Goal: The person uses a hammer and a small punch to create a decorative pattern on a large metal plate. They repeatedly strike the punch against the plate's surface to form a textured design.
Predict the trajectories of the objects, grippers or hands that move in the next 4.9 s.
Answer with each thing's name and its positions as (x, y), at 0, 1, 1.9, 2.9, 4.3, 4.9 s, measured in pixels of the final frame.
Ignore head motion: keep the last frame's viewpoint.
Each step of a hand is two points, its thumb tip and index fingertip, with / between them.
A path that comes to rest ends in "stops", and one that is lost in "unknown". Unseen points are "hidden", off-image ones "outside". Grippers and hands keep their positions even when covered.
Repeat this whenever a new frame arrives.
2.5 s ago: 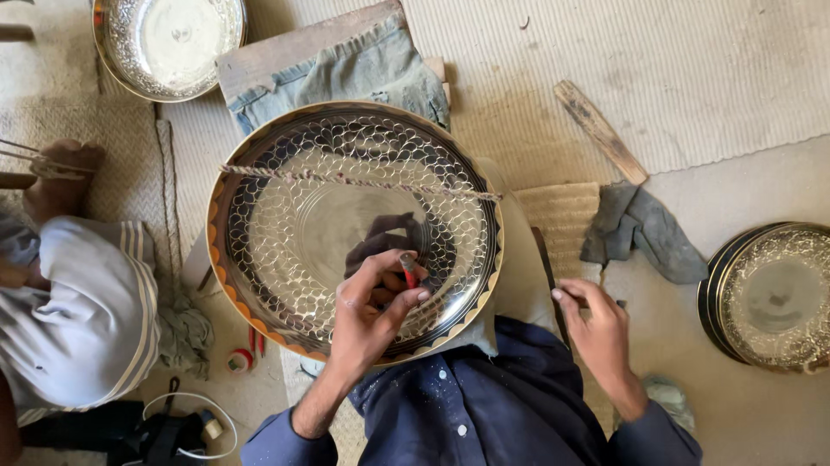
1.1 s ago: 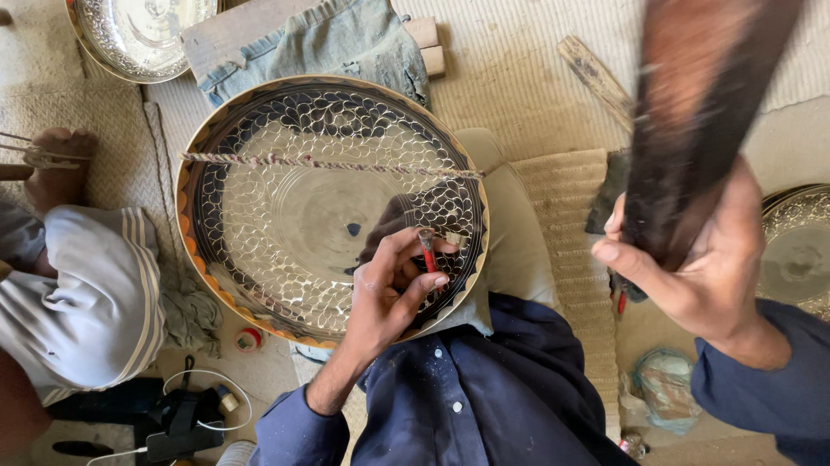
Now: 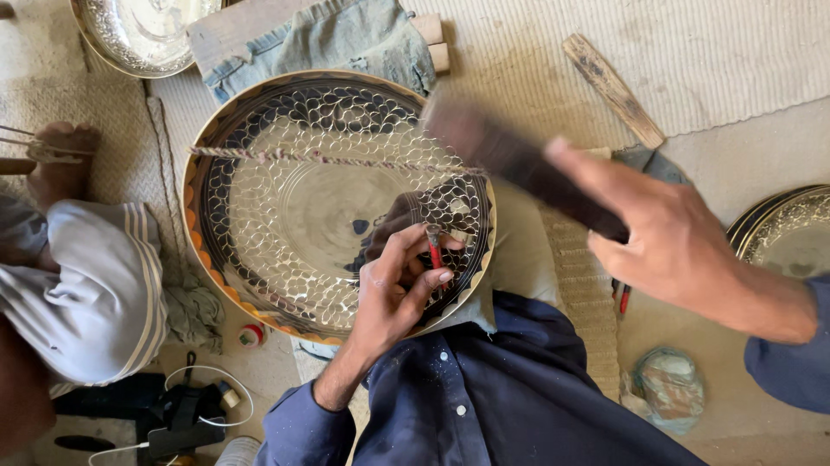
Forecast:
dark wooden mallet stick: (558, 184) (549, 176) (541, 139) (588, 205) (596, 191) (591, 193)
left hand: (444, 272)/(433, 230) (447, 267)/(427, 222) (447, 262)/(430, 221) (444, 262)/(431, 221) (452, 254)/(429, 215) (452, 254)/(434, 213)
right hand: (601, 235)/(542, 173) (580, 215)/(574, 133) (592, 215)/(522, 145) (599, 215)/(520, 146) (621, 198)/(533, 160) (579, 190)/(511, 149)

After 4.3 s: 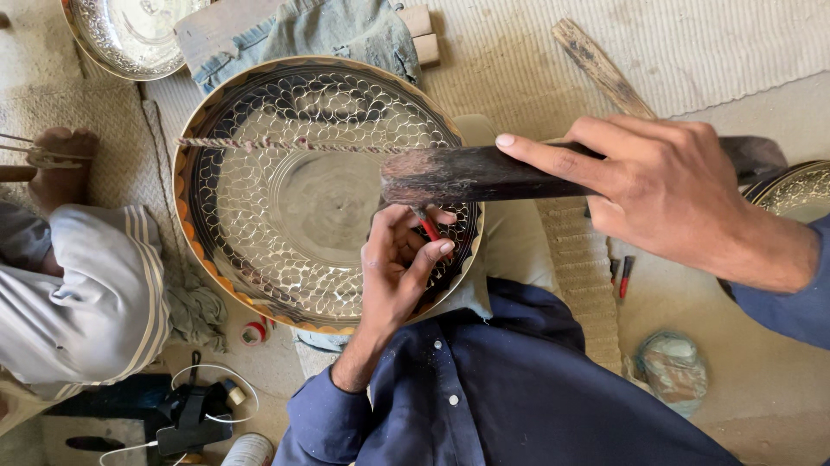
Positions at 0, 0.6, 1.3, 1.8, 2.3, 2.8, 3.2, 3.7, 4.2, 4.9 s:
dark wooden mallet stick: (581, 170) (576, 172) (545, 165) (560, 176) (571, 178) (541, 192) (602, 206) (585, 197) (595, 155) (664, 160)
small red-wrapped metal punch: (429, 229) (432, 230) (434, 225) (436, 229) (439, 231) (435, 230) (382, 220) (419, 217) stops
left hand: (444, 241)/(419, 203) (443, 241)/(423, 200) (444, 241)/(427, 202) (445, 241)/(429, 201) (446, 242)/(430, 202) (445, 240)/(430, 205) (406, 234)/(373, 198) (435, 233)/(413, 189) (439, 236)/(422, 199) (502, 446)/(532, 462)
right hand: (608, 176)/(516, 140) (566, 171)/(494, 130) (564, 175)/(497, 123) (565, 173)/(495, 107) (566, 175)/(507, 109) (577, 187)/(510, 146) (525, 237)/(546, 212) (543, 260)/(572, 230) (570, 237)/(644, 161) (585, 236)/(675, 149)

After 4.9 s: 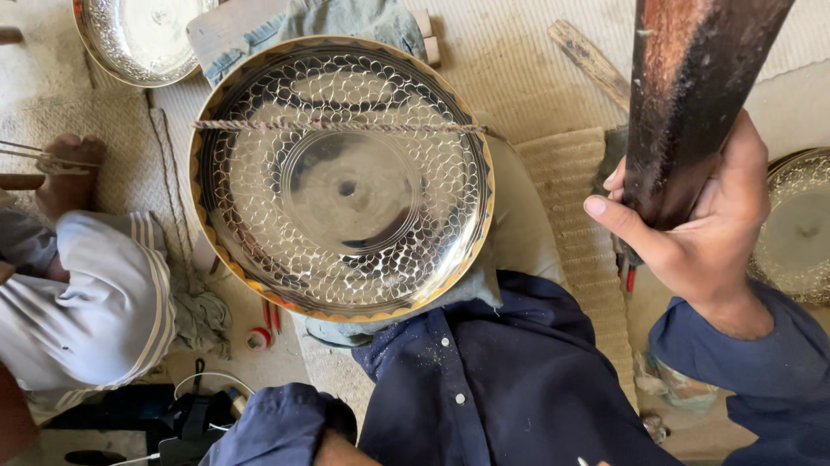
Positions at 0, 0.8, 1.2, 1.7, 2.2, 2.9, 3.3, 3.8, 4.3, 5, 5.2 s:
dark wooden mallet stick: (681, 116) (599, 130) (707, 96) (584, 157) (544, 147) (535, 132) (543, 152) (584, 101) (600, 171) (602, 189) (729, 181)
small red-wrapped metal punch: (436, 192) (437, 188) (438, 193) (440, 197) (443, 191) (447, 192) (446, 194) (447, 192) (447, 196) stops
left hand: (525, 414)/(557, 427) (452, 209)/(434, 165) (451, 209)/(432, 169) (452, 208)/(435, 166) (455, 208)/(443, 169) (457, 209)/(445, 174) (456, 209)/(443, 172) (454, 212)/(445, 170) (454, 213)/(449, 170) stops
right hand: (602, 203)/(693, 103) (576, 209)/(636, 117) (608, 187)/(730, 64) (587, 162)/(528, 114) (572, 153)/(533, 90) (585, 170)/(544, 95) (593, 177)/(563, 100) (601, 190)/(574, 104) (611, 184)/(557, 118) (551, 236)/(608, 188) (622, 233)/(727, 187)

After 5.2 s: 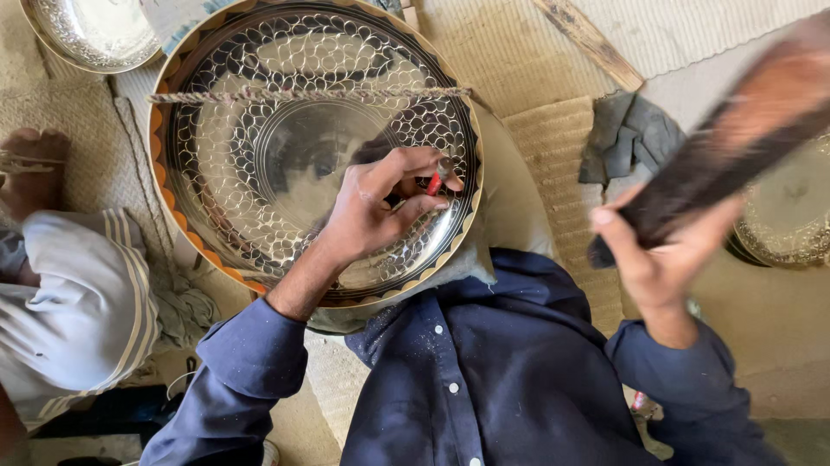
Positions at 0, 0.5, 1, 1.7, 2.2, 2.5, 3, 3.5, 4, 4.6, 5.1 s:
dark wooden mallet stick: (713, 155) (572, 113) (528, 118) (551, 156) (542, 132) (553, 111) (562, 83) (570, 148) (554, 113) (584, 155) (560, 142)
right hand: (608, 213)/(712, 162) (572, 192)/(578, 114) (567, 179)/(548, 98) (574, 174)/(563, 82) (598, 174)/(556, 105) (597, 159)/(606, 79) (568, 158)/(557, 68) (575, 159)/(549, 76) (588, 174)/(569, 87) (586, 170)/(583, 79) (593, 158)/(552, 107)

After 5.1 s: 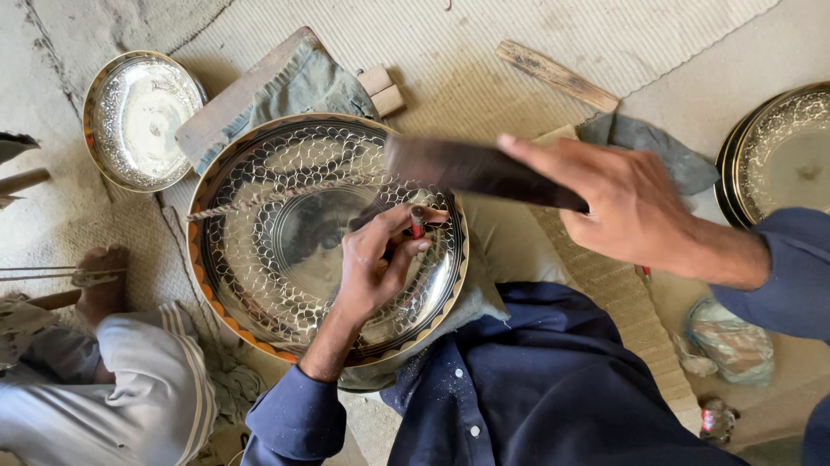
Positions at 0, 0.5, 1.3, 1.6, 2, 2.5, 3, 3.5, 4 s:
dark wooden mallet stick: (525, 179) (539, 156) (509, 179) (466, 160) (513, 173) (518, 174) (509, 176) (538, 172) (526, 186)
small red-wrapped metal punch: (418, 225) (402, 226) (406, 228) (403, 221) (413, 219) (413, 220) (417, 217) (407, 215) (401, 206)
left hand: (426, 240)/(418, 213) (415, 235)/(394, 208) (414, 232)/(397, 207) (414, 234)/(400, 205) (423, 228)/(408, 193) (425, 227)/(411, 197) (427, 228)/(416, 202) (418, 220)/(400, 190) (417, 220)/(395, 186)
right hand: (563, 185)/(506, 153) (566, 151)/(523, 119) (522, 175)/(464, 146) (533, 168)/(458, 150) (519, 171)/(473, 112) (531, 176)/(492, 115) (557, 177)/(494, 145) (553, 187)/(504, 134) (510, 236)/(540, 184)

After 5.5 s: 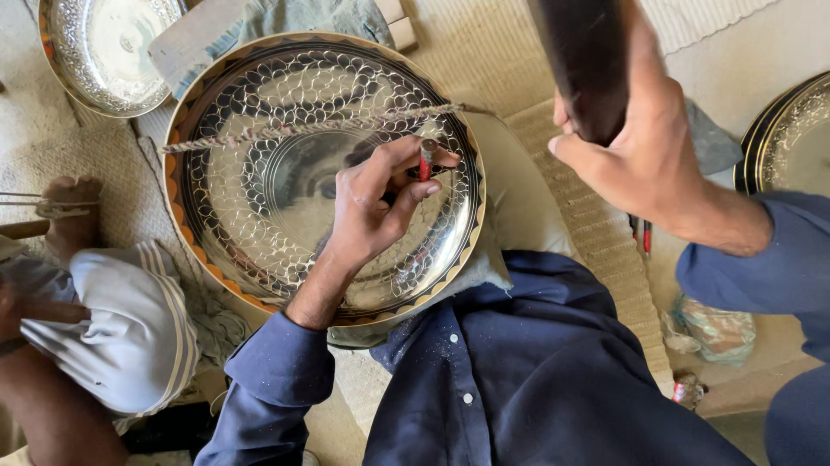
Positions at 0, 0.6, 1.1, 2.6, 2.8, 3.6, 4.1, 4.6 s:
dark wooden mallet stick: (584, 58) (527, 124) (542, 111) (592, 147) (558, 98) (560, 159) (577, 142) (624, 155)
small red-wrapped metal punch: (425, 164) (432, 169) (435, 176) (441, 186) (427, 180) (410, 201) (349, 180) (434, 179)
left hand: (433, 183)/(421, 144) (435, 186)/(431, 145) (438, 192)/(432, 156) (443, 196)/(435, 164) (433, 196)/(420, 159) (429, 215)/(405, 180) (375, 193)/(334, 154) (445, 201)/(426, 152)
right hand: (564, 138)/(546, 41) (577, 141)/(546, 73) (591, 146)/(601, 67) (607, 153)/(577, 86) (610, 129)/(608, 51) (534, 197)/(550, 154) (537, 216)/(561, 186) (559, 230)/(593, 185)

